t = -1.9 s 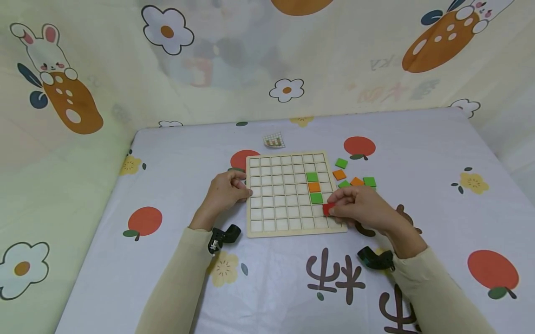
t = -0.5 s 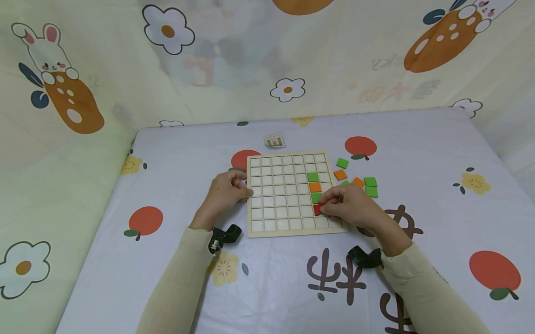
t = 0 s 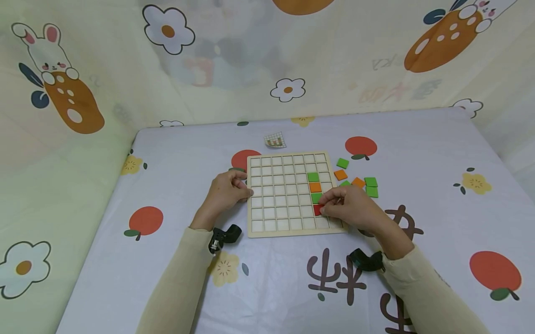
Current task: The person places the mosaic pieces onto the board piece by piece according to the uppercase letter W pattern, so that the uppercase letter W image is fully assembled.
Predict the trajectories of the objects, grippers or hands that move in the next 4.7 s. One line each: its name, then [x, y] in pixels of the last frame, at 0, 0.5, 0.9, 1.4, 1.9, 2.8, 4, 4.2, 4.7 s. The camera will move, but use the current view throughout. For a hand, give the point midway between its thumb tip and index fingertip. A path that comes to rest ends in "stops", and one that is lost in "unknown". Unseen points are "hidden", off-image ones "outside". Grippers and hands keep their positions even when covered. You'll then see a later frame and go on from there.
right hand: [328, 208] [335, 197] [360, 178] [373, 179] [376, 186] stops

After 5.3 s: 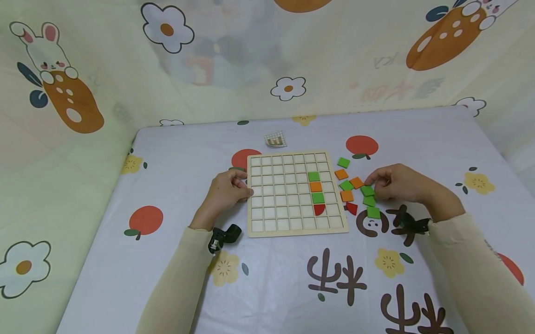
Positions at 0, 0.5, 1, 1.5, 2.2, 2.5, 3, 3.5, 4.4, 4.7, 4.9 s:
green square mosaic tile: [367, 190] [366, 192] [364, 191] [362, 191] [344, 193] [335, 197] [321, 203] [314, 206] [308, 209] stops
right hand: [374, 190] [373, 192] [370, 193] [368, 193] [350, 196] [342, 201] [331, 205] [325, 207] [320, 210] stops

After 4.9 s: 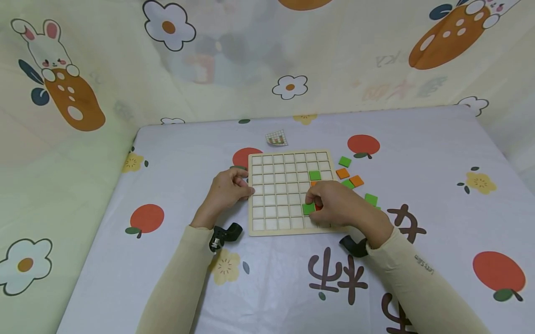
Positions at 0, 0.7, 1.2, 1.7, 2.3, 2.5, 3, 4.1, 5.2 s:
orange square mosaic tile: [356, 181] [356, 181] [356, 181] [356, 181] [356, 181] [356, 181] [356, 184] [357, 185] [341, 187]
right hand: [319, 210] [318, 208] [318, 204] [335, 186] [363, 179] [364, 180] [363, 185] [363, 184] [348, 189]

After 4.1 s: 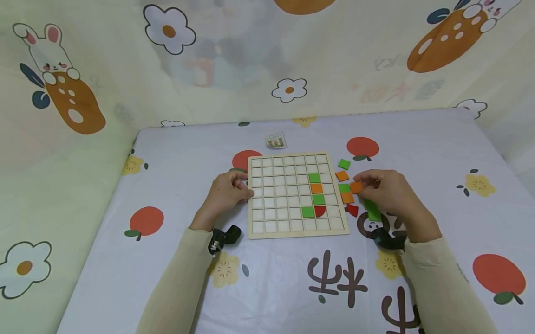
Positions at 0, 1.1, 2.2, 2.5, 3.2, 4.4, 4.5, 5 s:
orange square mosaic tile: [356, 187] [340, 189] [309, 202] [303, 205] [297, 210] stops
right hand: [362, 186] [347, 191] [318, 204] [313, 207] [306, 211] stops

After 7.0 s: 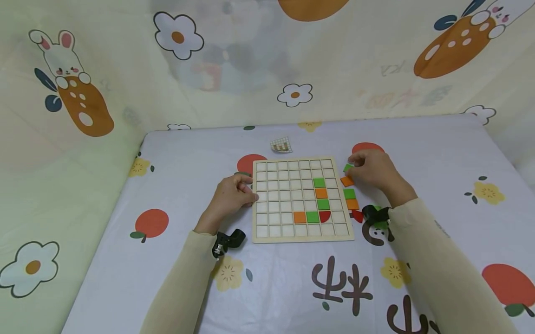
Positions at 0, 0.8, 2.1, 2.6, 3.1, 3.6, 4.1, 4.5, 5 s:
green square mosaic tile: [348, 168] [346, 169] [343, 170] [340, 171] [329, 177] [319, 183] [311, 190] [306, 194] [301, 199]
right hand: [353, 167] [351, 172] [347, 172] [345, 174] [335, 179] [326, 186] [318, 193] [314, 198] [310, 201]

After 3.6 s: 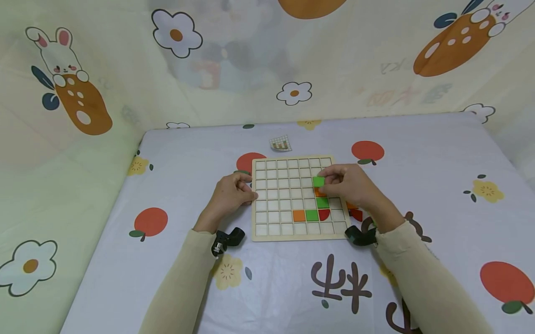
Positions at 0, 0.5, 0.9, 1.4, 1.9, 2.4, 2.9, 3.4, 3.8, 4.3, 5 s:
green square mosaic tile: [318, 182] [310, 188] [305, 193] [301, 197] [299, 200] stops
right hand: [325, 185] [317, 192] [314, 197] [309, 200] [307, 202] [306, 203] [305, 204] [306, 203] [306, 203] [312, 195] [350, 177]

